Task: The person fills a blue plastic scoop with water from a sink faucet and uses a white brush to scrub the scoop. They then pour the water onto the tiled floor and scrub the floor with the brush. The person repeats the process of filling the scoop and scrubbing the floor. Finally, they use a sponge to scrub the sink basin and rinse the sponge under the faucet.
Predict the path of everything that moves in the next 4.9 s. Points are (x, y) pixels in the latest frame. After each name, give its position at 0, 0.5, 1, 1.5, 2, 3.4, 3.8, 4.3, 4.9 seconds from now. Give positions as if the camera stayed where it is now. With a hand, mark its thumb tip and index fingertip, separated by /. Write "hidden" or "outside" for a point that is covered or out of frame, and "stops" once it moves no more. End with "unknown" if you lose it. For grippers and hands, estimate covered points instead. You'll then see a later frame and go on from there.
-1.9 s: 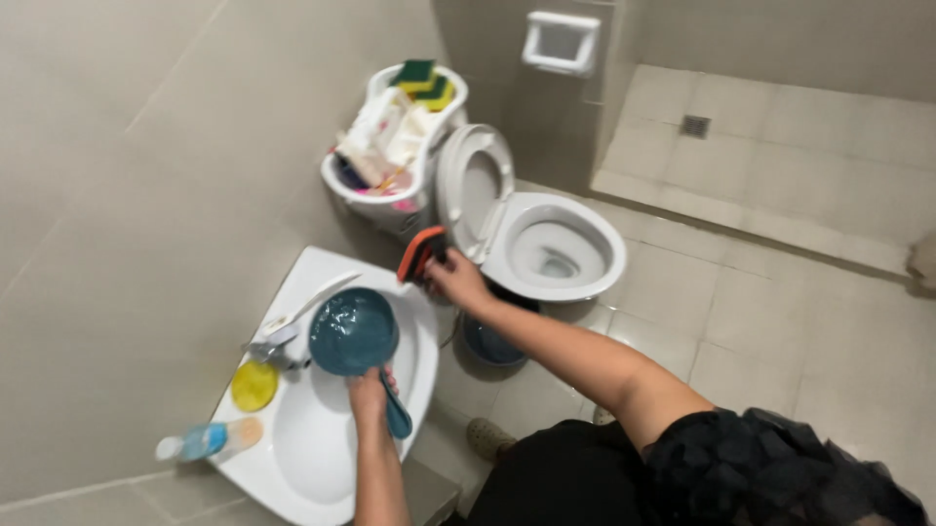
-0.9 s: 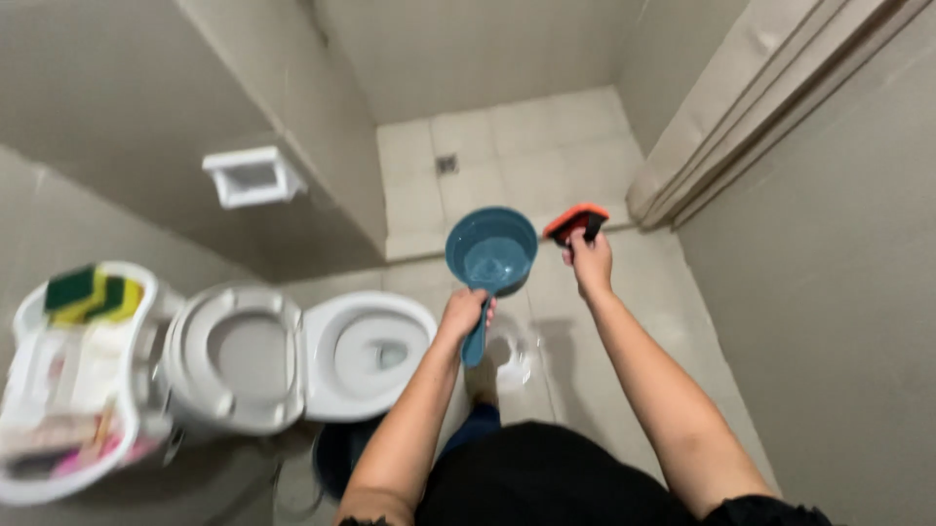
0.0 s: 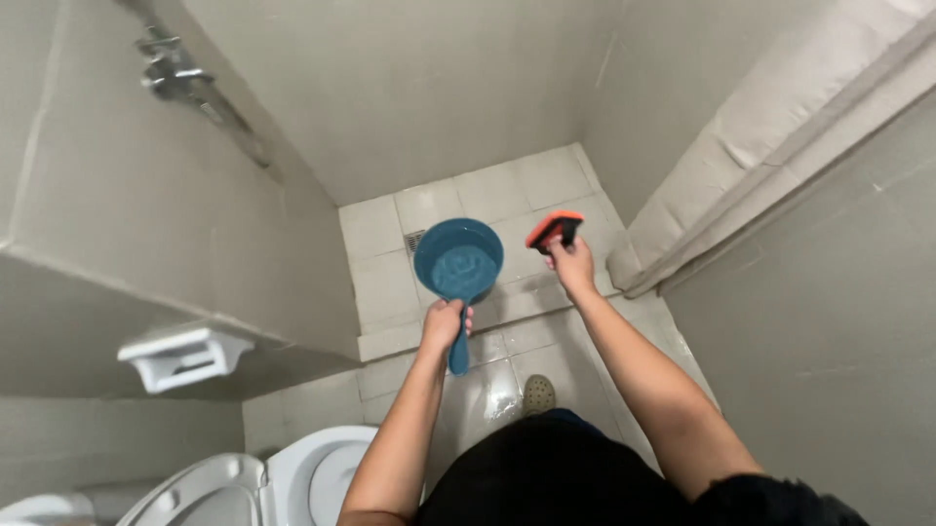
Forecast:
blue plastic scoop: (459, 263) (493, 233) (519, 238) (506, 246) (487, 268) (591, 202) (588, 203) (617, 193) (618, 184)
orange and black scrub brush: (554, 231) (554, 204) (574, 208) (560, 214) (542, 228) (616, 167) (641, 163) (635, 159) (642, 126)
left hand: (464, 305)/(473, 311) (489, 274)/(496, 279) (514, 276)/(521, 284) (510, 284)/(518, 292) (497, 306)/(505, 310) (578, 240)/(581, 244) (575, 237)/(577, 240) (598, 223)/(601, 229) (600, 218)/(606, 222)
right hand: (554, 234)/(555, 238) (548, 215)/(551, 215) (568, 220)/(571, 224) (556, 226)/(559, 231) (538, 235)/(542, 242) (613, 179)/(610, 182) (647, 166)/(643, 167) (634, 175)/(630, 171) (648, 131)/(642, 137)

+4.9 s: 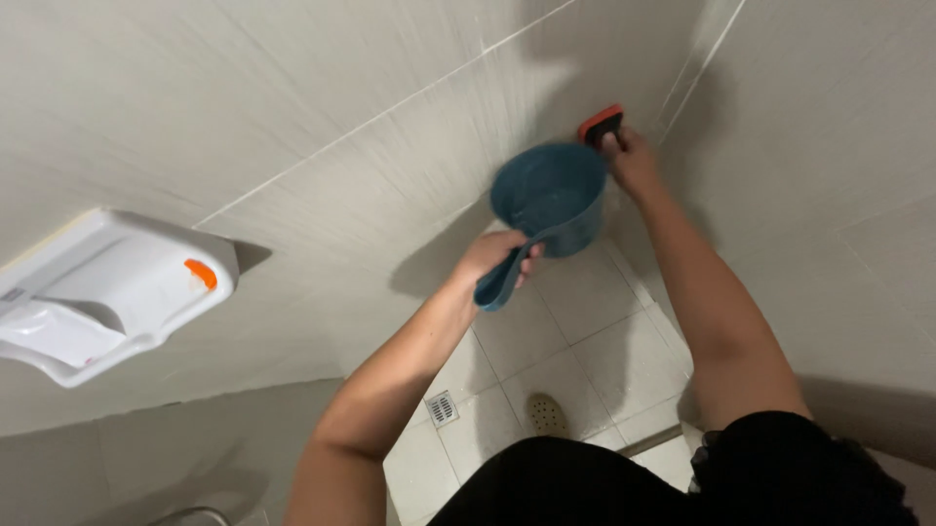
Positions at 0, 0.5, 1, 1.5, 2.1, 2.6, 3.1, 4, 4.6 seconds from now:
blue plastic scoop: (547, 203) (491, 243) (482, 219) (469, 231) (394, 286) (383, 321) (319, 438) (232, 507) outside
orange and black scrub brush: (601, 127) (563, 185) (530, 175) (513, 186) (465, 190) (389, 241) (305, 347) (255, 398) (261, 415)
left hand: (531, 244)/(537, 249) (485, 279)/(490, 281) (473, 256)/(477, 258) (467, 251)/(471, 251) (409, 316)/(417, 317) (406, 354)/(408, 353) (344, 463)/(349, 459) outside/(262, 522) outside
right hand: (606, 132)/(606, 139) (558, 193)/(562, 202) (524, 193)/(528, 196) (502, 199)/(512, 210) (467, 196)/(471, 199) (391, 246)/(400, 245) (309, 349)/(318, 339) (260, 401)/(265, 394) (276, 421)/(273, 410)

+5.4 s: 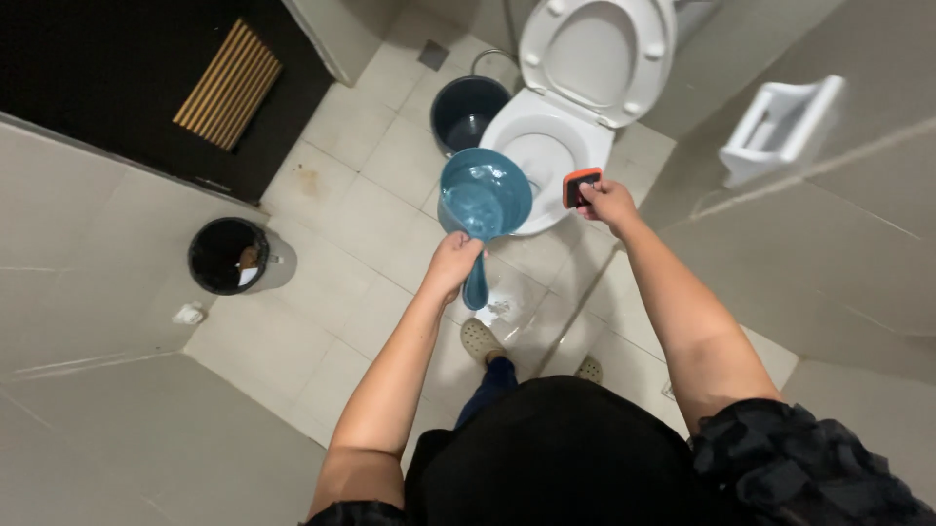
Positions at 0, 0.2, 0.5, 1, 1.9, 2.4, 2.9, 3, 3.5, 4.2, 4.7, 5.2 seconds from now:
blue plastic scoop: (484, 199) (472, 182) (475, 152) (465, 132) (417, 89) (367, 70) (294, 25) (284, 16) outside outside (263, 50) (282, 62)
orange and black scrub brush: (582, 187) (558, 170) (537, 149) (518, 148) (527, 114) (460, 59) (393, 16) (388, 20) (360, 37) (362, 40) (348, 85) (326, 80)
left hand: (478, 246)/(480, 251) (475, 227)/(475, 235) (486, 193)/(482, 200) (481, 161)/(470, 168) (436, 108)/(442, 120) (395, 105)/(396, 115) (327, 72)/(324, 74) (316, 62)/(313, 65) (289, 25)/(283, 24) (280, 31)/(277, 26) (270, 80)/(277, 87) (263, 91)/(260, 93)
right hand: (582, 185)/(584, 191) (558, 165)/(563, 176) (534, 150)/(545, 155) (516, 147)/(520, 148) (524, 109)/(530, 115) (449, 70)/(460, 69) (393, 23)/(402, 23) (386, 25)/(397, 27) (349, 20)/(358, 21) (360, 27)/(371, 43) (347, 87)/(353, 91) (326, 84)/(332, 89)

